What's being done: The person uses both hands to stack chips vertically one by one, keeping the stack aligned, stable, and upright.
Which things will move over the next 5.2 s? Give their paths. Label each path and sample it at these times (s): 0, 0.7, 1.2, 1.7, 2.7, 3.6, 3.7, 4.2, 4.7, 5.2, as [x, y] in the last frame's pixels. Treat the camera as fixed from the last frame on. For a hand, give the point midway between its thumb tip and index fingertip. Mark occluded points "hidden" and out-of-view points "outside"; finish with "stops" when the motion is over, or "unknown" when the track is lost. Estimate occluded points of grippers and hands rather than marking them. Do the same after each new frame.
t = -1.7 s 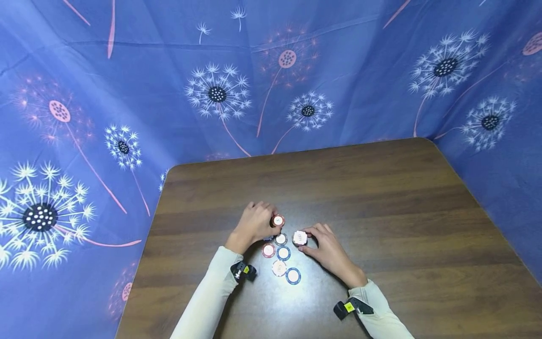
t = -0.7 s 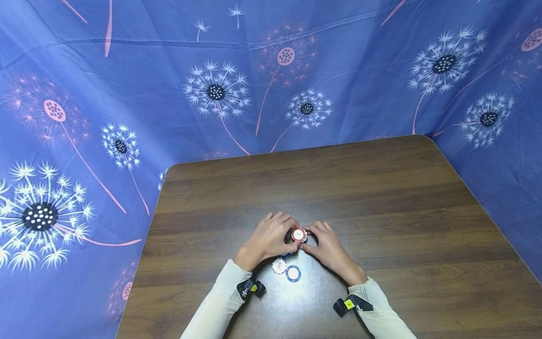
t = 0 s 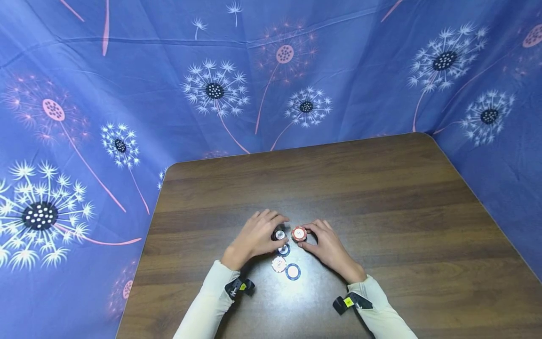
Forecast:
white poker chip: hidden [267, 231] [264, 231] [274, 227] [299, 232] stops
left hand: [293, 231] [272, 231] [270, 232] [281, 228] [304, 232] [274, 245] [274, 247] [273, 248] [272, 249] [279, 242]

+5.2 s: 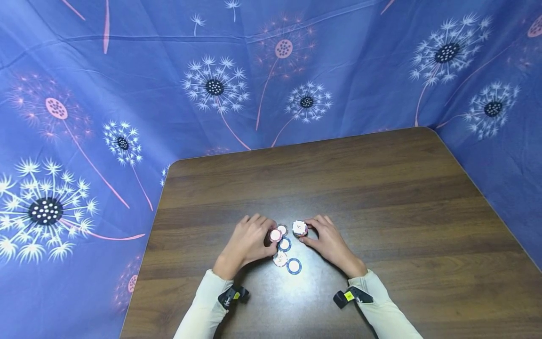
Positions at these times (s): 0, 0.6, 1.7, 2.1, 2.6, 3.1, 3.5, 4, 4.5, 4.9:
red poker chip: [275, 235] [295, 228] [300, 228] stops
black poker chip: [282, 230] [282, 230] [282, 230] [282, 230] [281, 231] [280, 231] [278, 231] [278, 229] [286, 225] [297, 226]
left hand: [280, 238] [300, 229] [295, 226] [286, 231] [286, 231] [286, 232] [284, 233] [285, 231] [293, 227] [304, 229]

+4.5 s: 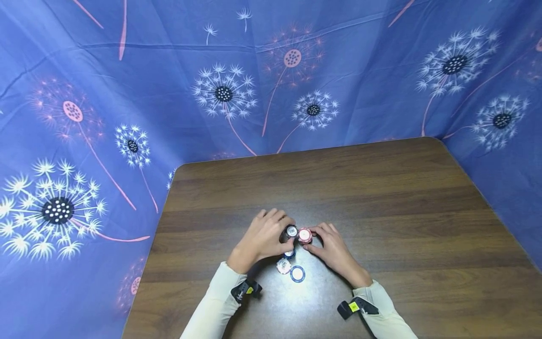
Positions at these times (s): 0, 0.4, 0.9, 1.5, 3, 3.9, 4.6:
black poker chip: [291, 231] [302, 233] stops
blue poker chip: [289, 252] [289, 252] [289, 252] [289, 252] [290, 252] [287, 247] [290, 240]
left hand: [298, 233] [309, 236] [311, 237] [308, 236] [295, 253] [292, 249] [296, 243]

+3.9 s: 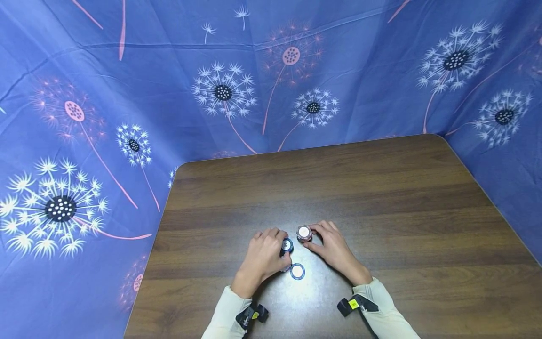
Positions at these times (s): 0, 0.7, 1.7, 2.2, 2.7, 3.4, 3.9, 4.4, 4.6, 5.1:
blue poker chip: [286, 245] [289, 238] [296, 230] [299, 229] [302, 230] stops
left hand: [291, 247] [295, 240] [303, 232] [306, 232] [309, 232] [310, 233] [311, 234] [306, 234] [303, 234] [300, 236]

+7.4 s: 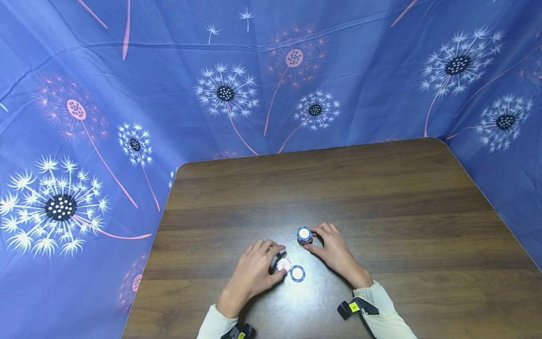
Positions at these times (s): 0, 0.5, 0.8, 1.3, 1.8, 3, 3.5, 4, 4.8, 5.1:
white poker chip: [284, 265] [284, 265] [284, 266] [284, 265] [284, 266] [282, 258] [286, 249] [290, 239] [297, 233] [300, 232]
left hand: [290, 262] [289, 264] [290, 266] [289, 268] [289, 270] [288, 262] [291, 253] [295, 242] [303, 236] [305, 235]

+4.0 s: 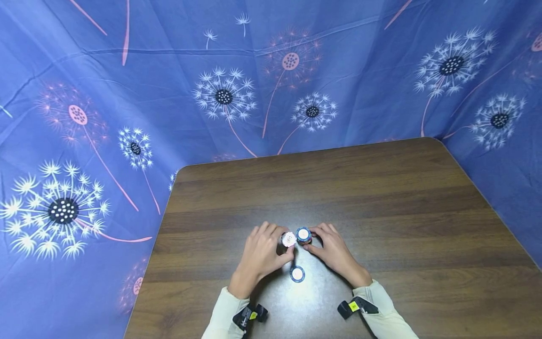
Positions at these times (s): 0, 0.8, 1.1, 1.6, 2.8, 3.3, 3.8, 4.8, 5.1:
white poker chip: [289, 239] [296, 233] [298, 232] [301, 232] stops
left hand: [294, 242] [302, 236] [304, 235] [308, 235] [308, 234] [304, 249] [302, 259] [304, 274] [303, 276]

